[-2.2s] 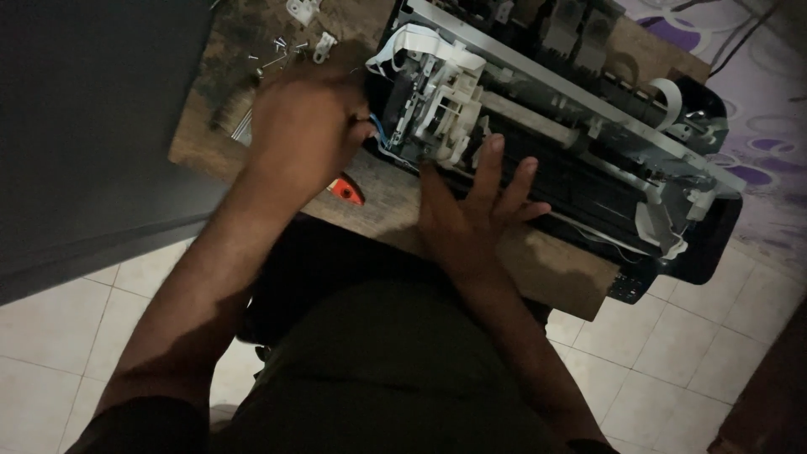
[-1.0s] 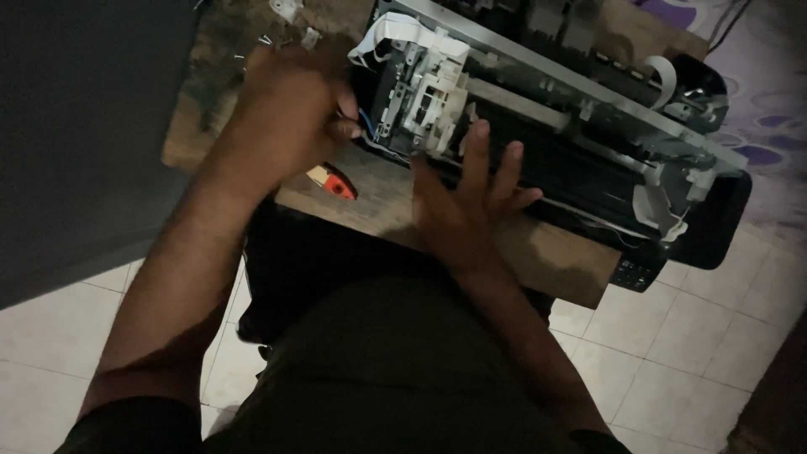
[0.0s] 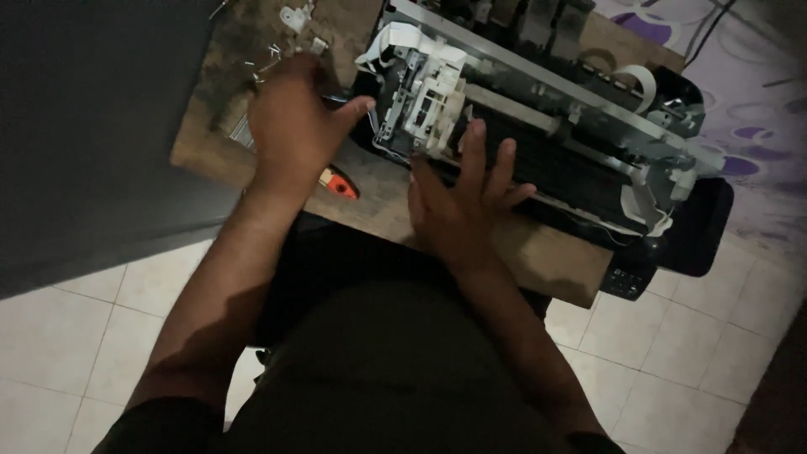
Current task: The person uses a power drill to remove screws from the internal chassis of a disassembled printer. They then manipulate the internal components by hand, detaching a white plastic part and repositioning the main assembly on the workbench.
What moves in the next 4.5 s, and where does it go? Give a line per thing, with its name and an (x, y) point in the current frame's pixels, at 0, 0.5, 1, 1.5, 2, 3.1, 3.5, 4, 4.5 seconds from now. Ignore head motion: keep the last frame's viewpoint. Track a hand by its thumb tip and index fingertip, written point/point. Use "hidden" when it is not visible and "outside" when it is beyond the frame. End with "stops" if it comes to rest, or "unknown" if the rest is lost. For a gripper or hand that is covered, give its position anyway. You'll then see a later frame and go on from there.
thin grey printer cable: (375, 126) (362, 119) (360, 113) (364, 106) (377, 133) hidden hidden hidden hidden
left hand: (371, 102)/(327, 91) (342, 89)/(325, 81) (357, 82)/(352, 92) (340, 75)/(351, 75) (382, 95)/(379, 87) (360, 74)/(362, 53) (358, 77)/(361, 57) (364, 110)/(355, 112) (346, 128)/(351, 114)
right hand: (418, 171)/(414, 157) (416, 169)/(414, 160) (416, 172)/(415, 160) (419, 164)/(419, 156) (416, 169)/(419, 157) (569, 269)/(580, 259) (663, 280)/(712, 274) (668, 277)/(693, 248) (667, 270)/(690, 239)

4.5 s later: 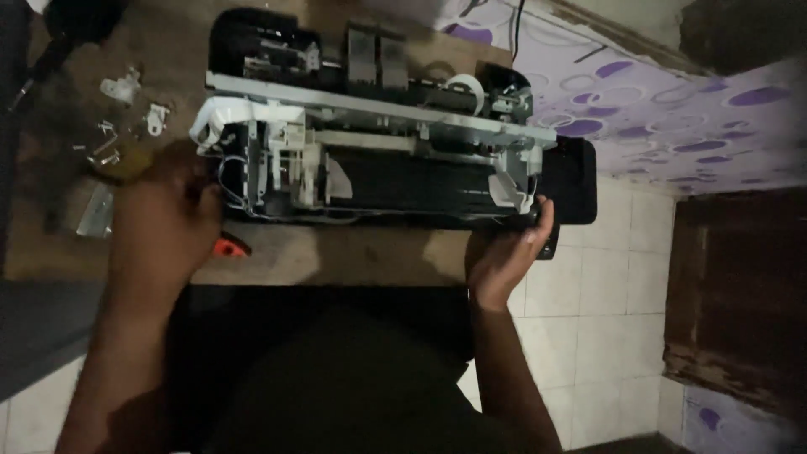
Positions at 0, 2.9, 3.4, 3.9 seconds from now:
left hand: (205, 193)/(207, 177) (110, 126)/(104, 87) (69, 130)/(81, 96) (149, 125)/(154, 108)

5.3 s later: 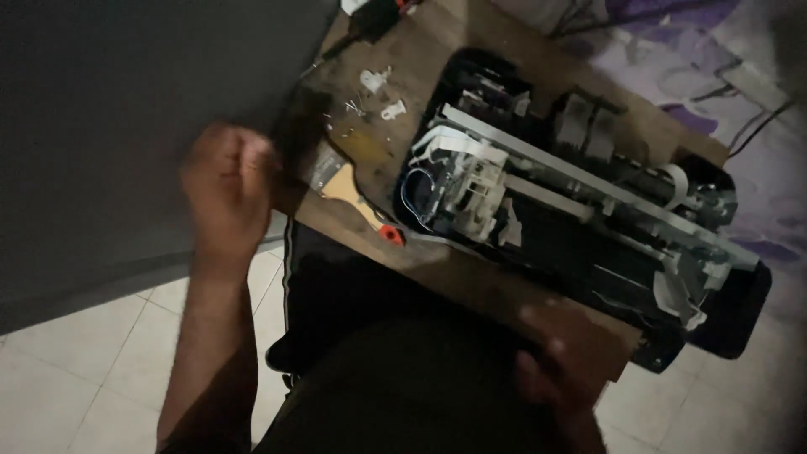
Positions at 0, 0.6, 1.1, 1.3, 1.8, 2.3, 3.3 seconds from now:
black and red multi-bit screwdriver: (371, 21) outside outside outside outside (701, 404) outside
left hand: (252, 139)/(263, 154) (397, 52)/(393, 46) (397, 45)/(395, 40) (400, 15)/(404, 8) (435, 50)/(426, 65) (631, 435)/(612, 435) (639, 289)/(652, 288)
right hand: (529, 361)/(567, 347) (548, 356)/(578, 340) (565, 352)/(574, 337) (563, 359)/(566, 343) (579, 359)/(584, 346) (629, 387)/(647, 322) outside

